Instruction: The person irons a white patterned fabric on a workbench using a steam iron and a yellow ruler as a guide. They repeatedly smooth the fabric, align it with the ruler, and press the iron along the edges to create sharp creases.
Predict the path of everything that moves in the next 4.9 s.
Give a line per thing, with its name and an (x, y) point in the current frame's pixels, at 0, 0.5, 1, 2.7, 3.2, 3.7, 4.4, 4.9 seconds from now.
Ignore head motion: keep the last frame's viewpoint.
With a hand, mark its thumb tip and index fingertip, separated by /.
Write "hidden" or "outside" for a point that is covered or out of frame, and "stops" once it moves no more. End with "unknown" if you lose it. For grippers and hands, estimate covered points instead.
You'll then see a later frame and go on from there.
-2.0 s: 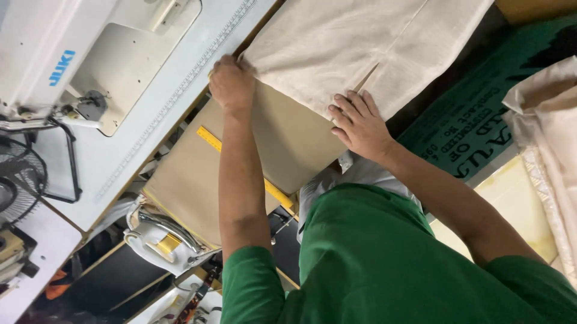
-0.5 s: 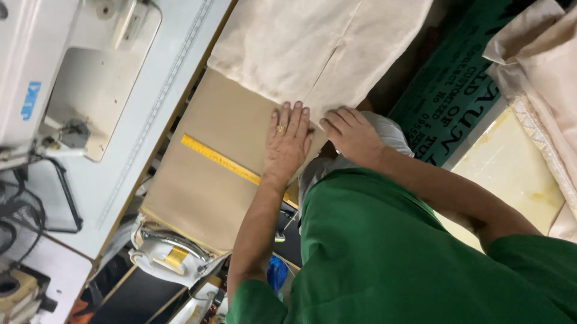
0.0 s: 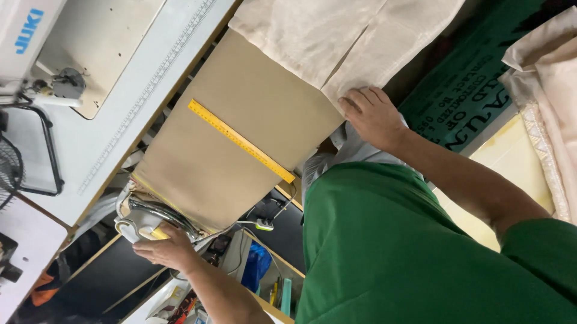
cream fabric garment: (343, 36) (345, 30) (360, 4) hidden outside (373, 1) outside outside
white and chrome iron: (158, 229) (161, 244) (334, 85) outside outside outside (399, 19) (380, 39)
yellow ruler: (242, 141) (242, 141) (242, 141) (242, 141) (242, 141) (242, 141) (242, 141) (245, 124)
left hand: (157, 226)/(133, 246) (154, 243)/(156, 253) (319, 106)/(295, 102) outside outside outside outside (365, 39)/(338, 42)

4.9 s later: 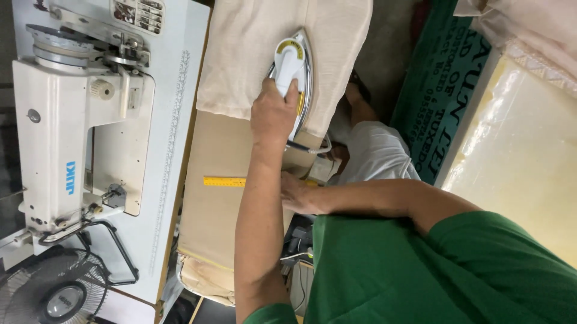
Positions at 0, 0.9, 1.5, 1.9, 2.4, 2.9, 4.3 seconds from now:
white and chrome iron: (289, 86) (298, 3) outside (286, 91) (283, 129) (284, 136) (283, 175)
yellow ruler: (242, 182) (434, 64) outside outside outside outside (311, 24)
left hand: (292, 81)/(277, 89) outside/(284, 8) outside (294, 95)/(274, 100) (291, 138)/(272, 137) (293, 145)/(272, 144) (291, 182)/(277, 190)
right hand: (284, 195)/(282, 190) (458, 81)/(447, 88) outside outside (302, 17)/outside (297, 11)/outside (298, 20)/outside

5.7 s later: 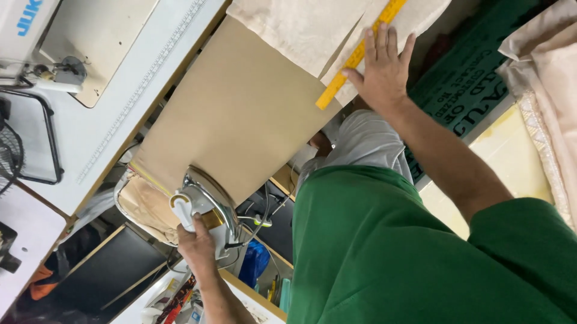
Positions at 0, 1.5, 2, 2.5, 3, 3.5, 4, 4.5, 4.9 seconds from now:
cream fabric garment: (329, 27) outside outside outside outside outside outside outside outside
white and chrome iron: (206, 214) (154, 214) stops
yellow ruler: (362, 50) (258, 123) stops
left hand: (197, 216)/(196, 224) (184, 192)/(167, 184) (311, 61)/(298, 65) (317, 67)/(310, 71) (349, 98)/(345, 104) (342, 88)/(336, 94) (324, 106)/(325, 114) (308, 16)/(277, 2) (292, 71)/(263, 66)
right hand: (339, 68)/(369, 26) (382, 43)/(384, 20) outside outside outside outside outside outside outside

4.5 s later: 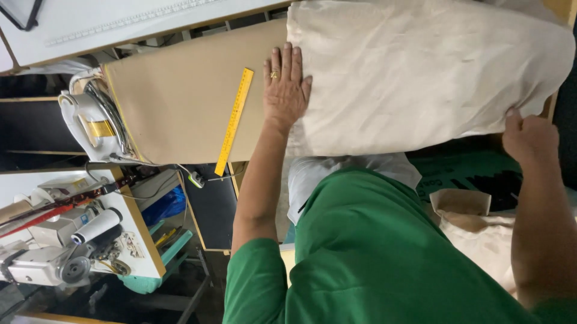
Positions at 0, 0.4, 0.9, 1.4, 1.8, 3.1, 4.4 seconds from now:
cream fabric garment: (419, 76) (415, 79) (370, 81) (363, 103) (381, 86) hidden (408, 78)
white and chrome iron: (95, 126) (95, 126) (95, 126) (95, 119) (139, 161) (272, 93) (275, 113)
left hand: (311, 76)/(297, 48) (271, 107)/(253, 85) (190, 122)/(167, 104) (88, 136)/(83, 135) (143, 182)/(133, 169) (273, 97)/(260, 99) (274, 118)/(263, 120)
right hand: (514, 107)/(518, 139) (512, 116)/(519, 140) (286, 139)/(285, 110) (282, 143)/(282, 114) (298, 102)/(288, 89) unknown

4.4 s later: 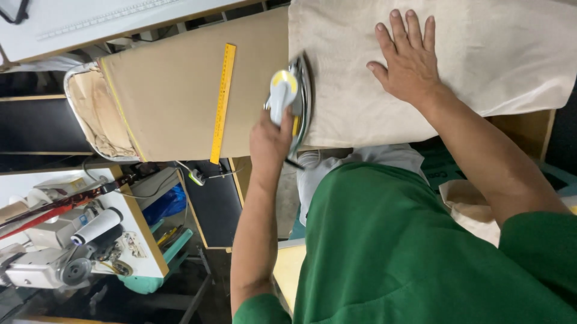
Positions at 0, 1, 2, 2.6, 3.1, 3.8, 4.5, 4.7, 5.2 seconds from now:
cream fabric garment: (428, 67) (421, 71) (411, 71) (422, 70) (427, 66) stops
white and chrome iron: (288, 106) (330, 102) (398, 84) (289, 147) (271, 102) (272, 99) (297, 94) (300, 81) (287, 29)
yellow ruler: (223, 103) (223, 103) (223, 103) (223, 103) (223, 103) outside (344, 79) (353, 72) (350, 67)
left hand: (290, 111)/(276, 114) (325, 111)/(309, 107) (394, 99)/(365, 91) (286, 158)/(276, 161) (287, 123)/(273, 122) (293, 118)/(276, 123) (307, 108)/(287, 101) (310, 90)/(290, 94) (292, 30)/(279, 37)
right hand: (369, 67)/(379, 25) (393, 74)/(409, 34) (452, 74)/(482, 41) (381, 61)/(383, 30) (287, 21)/(288, 13) (310, 27)/(313, 23) (349, 131)/(351, 138) (349, 127)/(348, 133) (346, 120)/(355, 130)

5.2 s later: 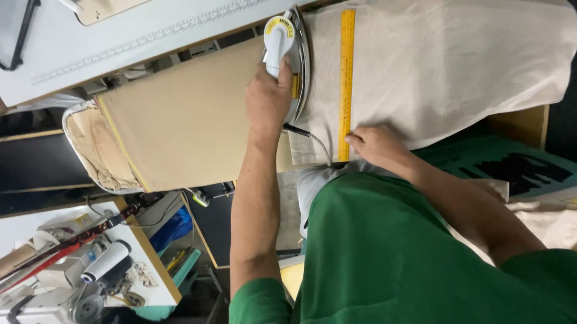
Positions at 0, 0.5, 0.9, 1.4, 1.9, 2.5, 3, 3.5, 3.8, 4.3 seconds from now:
cream fabric garment: (428, 72) (428, 72) (428, 72) (428, 72) (428, 72) (428, 72) (428, 72) (428, 72) (428, 72) (401, 79)
white and chrome iron: (284, 63) (284, 103) (286, 128) (285, 114) (275, 150) (186, 186) (100, 160) stops
yellow ruler: (346, 86) (332, 100) (328, 102) (329, 105) (307, 109) (290, 100) (288, 103) (273, 102) (249, 93) (231, 108)
left hand: (287, 59)/(274, 65) (288, 109)/(271, 106) (289, 137)/(274, 141) (288, 121)/(276, 121) (276, 162)/(262, 159) (173, 188)/(174, 196) (83, 160)/(85, 168) (87, 158)/(62, 158) (255, 157)/(243, 135) (280, 118)/(266, 106)
right hand: (347, 136)/(357, 145) (330, 141)/(331, 90) (327, 144)/(329, 95) (331, 145)/(331, 94) (308, 151)/(305, 103) (295, 143)/(292, 95) (294, 141)/(292, 96) (274, 140)/(273, 97) (261, 118)/(254, 95) (507, 27)/outside

